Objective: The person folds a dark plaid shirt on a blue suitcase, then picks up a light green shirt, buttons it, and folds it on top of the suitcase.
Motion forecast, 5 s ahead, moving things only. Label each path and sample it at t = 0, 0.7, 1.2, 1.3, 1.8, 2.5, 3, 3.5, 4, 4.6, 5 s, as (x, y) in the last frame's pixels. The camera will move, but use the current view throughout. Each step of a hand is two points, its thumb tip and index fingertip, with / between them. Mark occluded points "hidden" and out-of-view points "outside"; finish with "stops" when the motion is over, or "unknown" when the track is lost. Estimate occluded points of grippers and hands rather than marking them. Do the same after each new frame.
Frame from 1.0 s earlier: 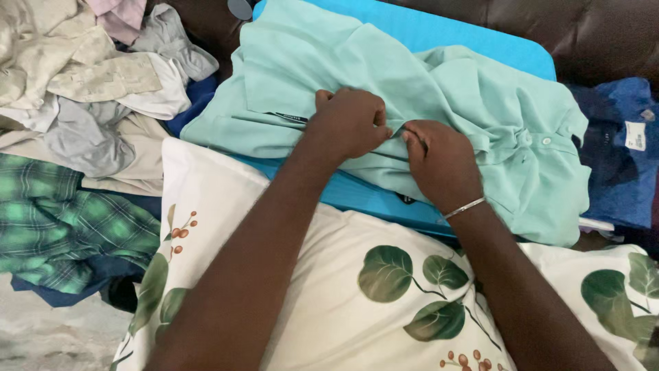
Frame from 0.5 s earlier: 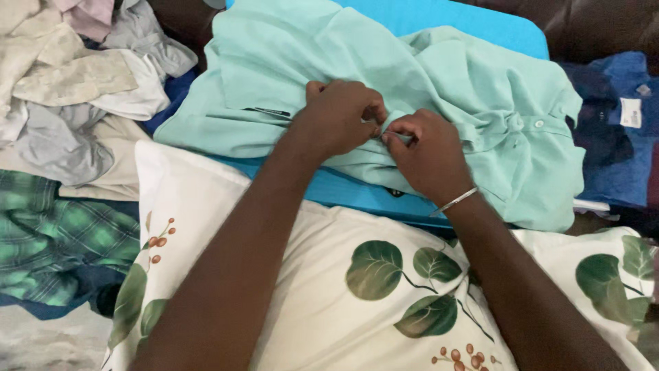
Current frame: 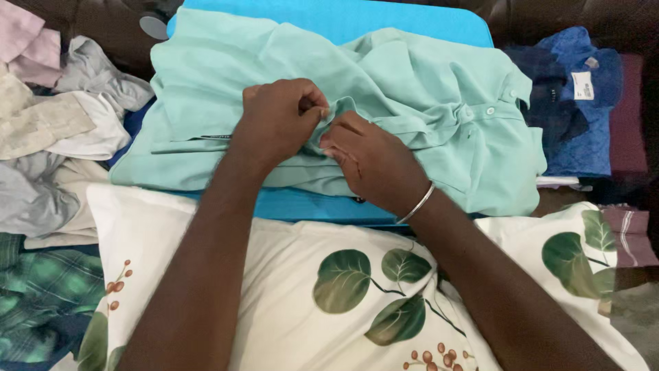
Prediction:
light green button-up shirt: (335, 108) (344, 113) (339, 118) stops
left hand: (324, 110)/(320, 111) (330, 119)/(328, 130) (344, 130)/(335, 127) (339, 124)/(338, 120) (332, 121)/(330, 128) (329, 118)/(326, 133) (328, 128)/(330, 130) (333, 117)/(329, 132) (329, 134)/(330, 139) (333, 127)/(330, 139) (331, 122)/(333, 138)
right hand: (334, 155)/(328, 148) (339, 134)/(338, 120) (347, 126)/(344, 119) (346, 127)/(348, 117) (343, 130)/(349, 119) (343, 141)/(344, 133) (346, 136)/(343, 125) (346, 140)/(345, 126) (346, 143)/(347, 132) (345, 144)/(345, 134) (347, 140)/(348, 130)

